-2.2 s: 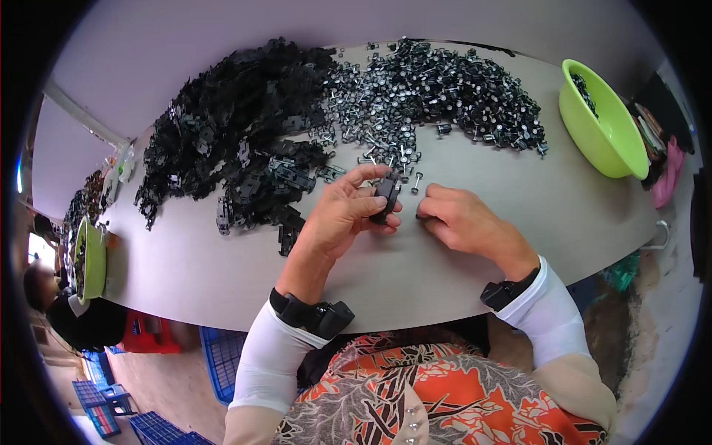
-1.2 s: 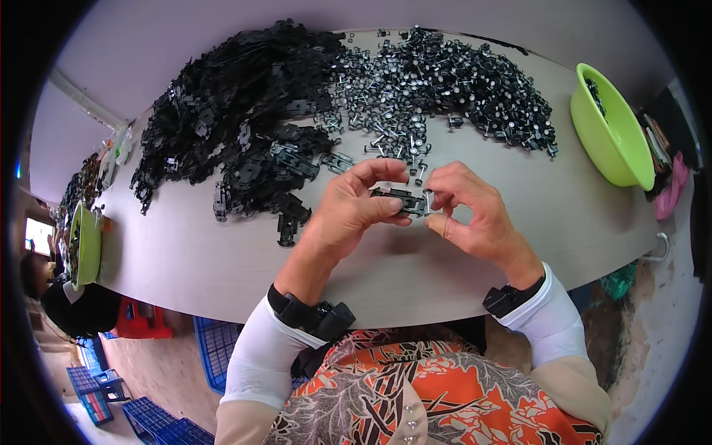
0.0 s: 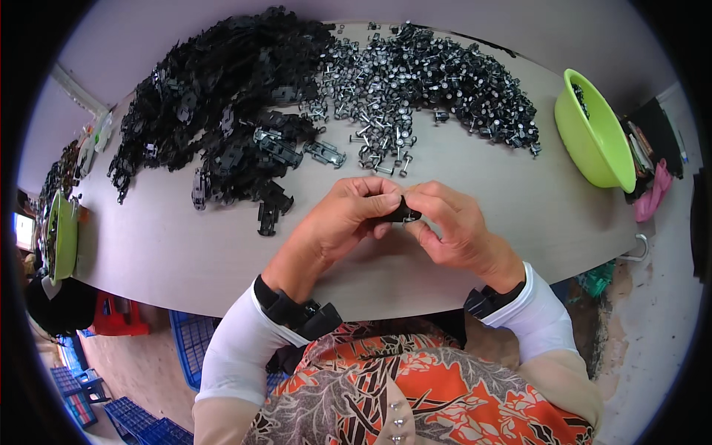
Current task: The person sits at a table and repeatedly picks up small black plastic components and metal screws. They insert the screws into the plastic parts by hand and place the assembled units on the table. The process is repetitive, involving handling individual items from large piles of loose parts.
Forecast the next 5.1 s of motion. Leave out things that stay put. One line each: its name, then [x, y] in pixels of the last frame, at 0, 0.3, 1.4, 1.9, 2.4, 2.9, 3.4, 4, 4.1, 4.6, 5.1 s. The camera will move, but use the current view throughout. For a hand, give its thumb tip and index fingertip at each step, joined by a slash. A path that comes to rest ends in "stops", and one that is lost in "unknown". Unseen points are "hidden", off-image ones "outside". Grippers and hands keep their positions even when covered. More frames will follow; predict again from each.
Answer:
black plastic toy car chassis: [397, 210] [395, 209] [388, 199] [388, 198] [394, 211] [262, 306] hidden hidden hidden hidden hidden
black plastic toy car chassis: [267, 219] [267, 219] [267, 219] [267, 219] [267, 219] [267, 219] [267, 219] [318, 184] [349, 183] [385, 198] [391, 211]
metal axle with wheels: [405, 166] [405, 166] [405, 166] [405, 166] [405, 166] [407, 173] [391, 193] [395, 209] [395, 201] [402, 193] [398, 210]
small black wheeled gearbox: [441, 116] [441, 116] [439, 190] [398, 197] hidden hidden hidden hidden hidden hidden hidden
left hand: [395, 193]/[401, 201] [395, 192]/[398, 195] [380, 170]/[392, 185] [379, 181]/[398, 190] [394, 193]/[391, 204] [258, 306]/[243, 306] [233, 266]/[231, 265] [317, 175]/[315, 164] [344, 168]/[343, 163] [383, 177]/[390, 187] [390, 192]/[390, 202]
right hand: [410, 220]/[402, 200] [445, 149]/[440, 135] [448, 189]/[446, 182] [415, 204]/[404, 197] [411, 211]/[403, 207] [417, 179]/[408, 166] [402, 196]/[399, 192] [397, 221]/[391, 202] [396, 215]/[395, 194] [398, 207]/[398, 182] [391, 230]/[394, 196]

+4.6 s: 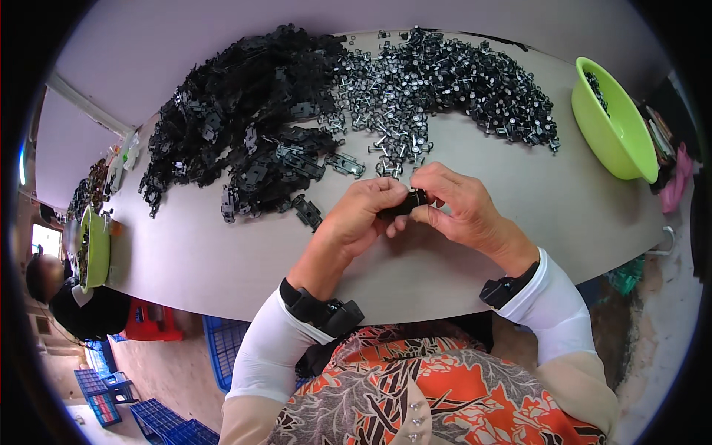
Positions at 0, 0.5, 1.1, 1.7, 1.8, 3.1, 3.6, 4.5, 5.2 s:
black plastic toy car chassis: [404, 204] [408, 216] [413, 213] [422, 204] [421, 206] [369, 252] hidden hidden hidden
black plastic toy car chassis: [307, 211] [307, 211] [307, 211] [307, 211] [307, 211] [307, 211] [307, 211] [411, 193] [409, 191]
metal axle with wheels: [419, 198] [417, 215] hidden hidden hidden hidden hidden hidden hidden
metal axle with wheels: hidden hidden [425, 173] [425, 173] [425, 173] [425, 173] [435, 174] [425, 196] [435, 183]
small black wheeled gearbox: hidden hidden [498, 157] [462, 189] [455, 191] hidden hidden hidden hidden
left hand: [401, 184]/[409, 193] [408, 197]/[409, 207] [411, 196]/[417, 203] [407, 202]/[422, 199] [408, 203]/[422, 201] [366, 249]/[351, 251] [232, 308]/[228, 313] [404, 205]/[403, 187] [416, 189]/[422, 187]
right hand: [417, 212]/[414, 187] [411, 235]/[411, 201] [497, 163]/[492, 145] [467, 192]/[465, 187] [460, 195]/[458, 189] [426, 224]/[415, 204] [434, 180]/[435, 170] [429, 202]/[423, 182] [440, 200]/[436, 170]

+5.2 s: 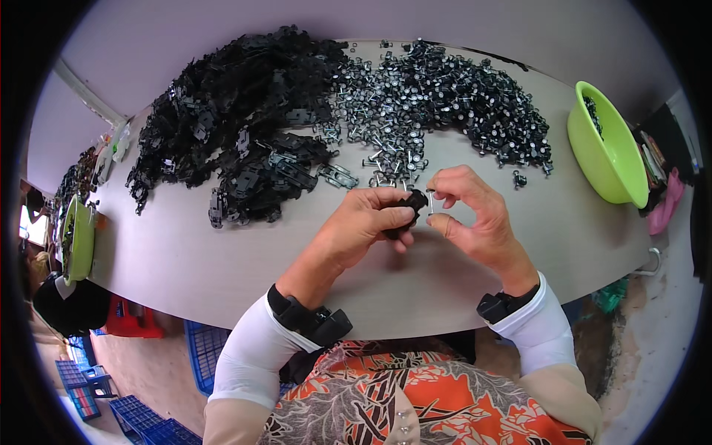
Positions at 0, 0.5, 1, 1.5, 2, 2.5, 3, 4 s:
black plastic toy car chassis: [405, 211] [408, 225] [411, 227] [410, 221] [416, 223] [381, 240] hidden hidden
black plastic toy car chassis: [338, 177] [338, 177] [338, 177] [338, 177] [338, 177] [338, 177] [338, 177] [362, 169]
metal axle with wheels: [431, 204] [424, 223] hidden hidden hidden hidden hidden hidden
small black wheeled gearbox: [520, 179] [520, 179] [520, 179] [422, 216] [422, 220] hidden hidden hidden
left hand: [410, 207]/[416, 205] [409, 207]/[409, 214] [410, 211]/[410, 217] [395, 189]/[420, 208] [411, 200]/[421, 217] [402, 236]/[387, 236] [233, 355]/[225, 354] [368, 185]/[370, 178]
right hand: [433, 220]/[432, 191] [430, 236]/[427, 217] [529, 176]/[523, 169] [441, 218]/[435, 211] [436, 225]/[429, 222] [408, 252]/[391, 236] [486, 157]/[480, 146] [457, 180]/[458, 176]

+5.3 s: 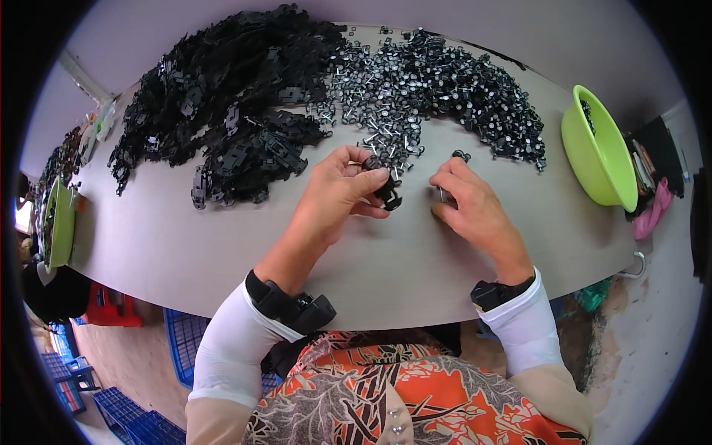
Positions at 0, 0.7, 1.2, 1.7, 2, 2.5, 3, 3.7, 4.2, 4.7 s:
black plastic toy car chassis: [383, 185] [401, 200] [408, 209] [392, 202] [393, 201] [404, 198] [400, 200] [348, 246] hidden hidden
metal axle with wheels: [441, 194] [413, 201] [409, 219] hidden hidden hidden hidden hidden hidden hidden
small black wheeled gearbox: [461, 157] [461, 157] [461, 157] [461, 157] [461, 157] [442, 179] [407, 200] hidden hidden hidden
left hand: [385, 168]/[379, 167] [398, 186]/[400, 189] [401, 190]/[405, 199] [387, 172]/[399, 188] [385, 169]/[398, 189] [391, 176]/[405, 189] [397, 178]/[407, 194] [348, 244]/[336, 239] [205, 336]/[197, 341] [303, 156]/[311, 145]
right hand: [444, 206]/[437, 188] [417, 213]/[414, 188] [412, 219]/[405, 193] [454, 178]/[446, 173] [477, 194]/[472, 182] [452, 191]/[445, 184] [423, 205]/[416, 201] [395, 230]/[385, 211] [408, 143]/[406, 139] [446, 176]/[446, 175]

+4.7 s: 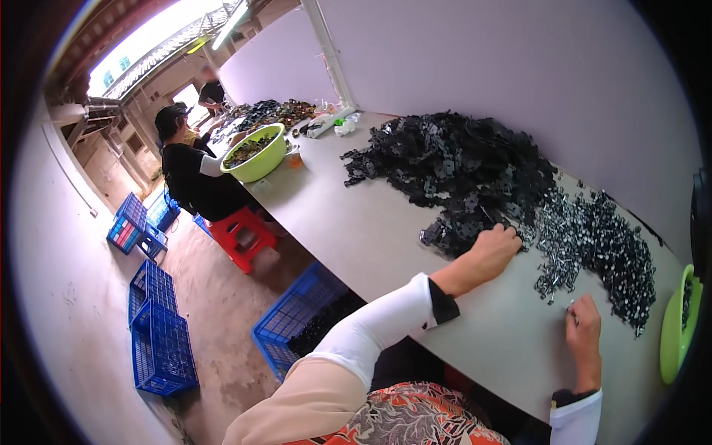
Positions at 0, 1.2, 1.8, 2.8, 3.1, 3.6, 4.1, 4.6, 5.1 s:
black plastic toy car chassis: hidden [534, 292] [538, 301] [543, 317] [544, 322] [536, 323] [540, 322] [543, 323] [540, 315]
metal axle with wheels: hidden [568, 316] [573, 321] [554, 318] [551, 325] hidden hidden hidden hidden
small black wheeled gearbox: hidden hidden hidden hidden hidden [602, 315] [591, 324] [574, 314] [547, 314]
left hand: [498, 255]/[506, 250] [540, 288]/[540, 282] [538, 305]/[539, 293] [546, 302]/[546, 312] [547, 310]/[545, 317] [542, 321]/[542, 317] [548, 307]/[545, 318] [543, 295]/[548, 317] [548, 296]/[549, 312]
right hand: [574, 312]/[575, 311] [568, 326]/[574, 310] [571, 329]/[575, 314] [548, 329]/[561, 309] [539, 333]/[554, 311] [611, 323]/[608, 312] [598, 329]/[599, 321] [577, 323]/[576, 316] [551, 325]/[552, 318]

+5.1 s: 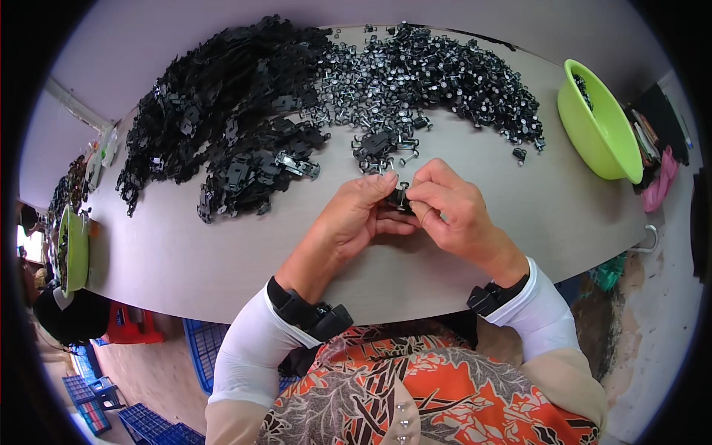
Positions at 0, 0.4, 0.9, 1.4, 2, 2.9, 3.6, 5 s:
black plastic toy car chassis: [397, 199] [404, 204] [347, 263] hidden hidden hidden hidden hidden
black plastic toy car chassis: [375, 144] [375, 144] [375, 144] [375, 144] [365, 121] [390, 184] [400, 193] [403, 201]
metal axle with wheels: [438, 177] [438, 177] [438, 177] [435, 177] [431, 177] [421, 184] [418, 191] [416, 203]
left hand: [390, 173]/[407, 187] [398, 189]/[402, 202] [349, 260]/[332, 259] [239, 319]/[233, 323] [366, 140]/[361, 125] [397, 172]/[395, 163] [401, 187]/[405, 176] [405, 199]/[403, 194]
right hand: [420, 204]/[413, 197] [424, 208]/[415, 204] [407, 229]/[395, 204] [437, 186]/[435, 173] [433, 188]/[431, 171] [423, 199]/[422, 174] [421, 202]/[420, 179] [442, 191]/[443, 178]

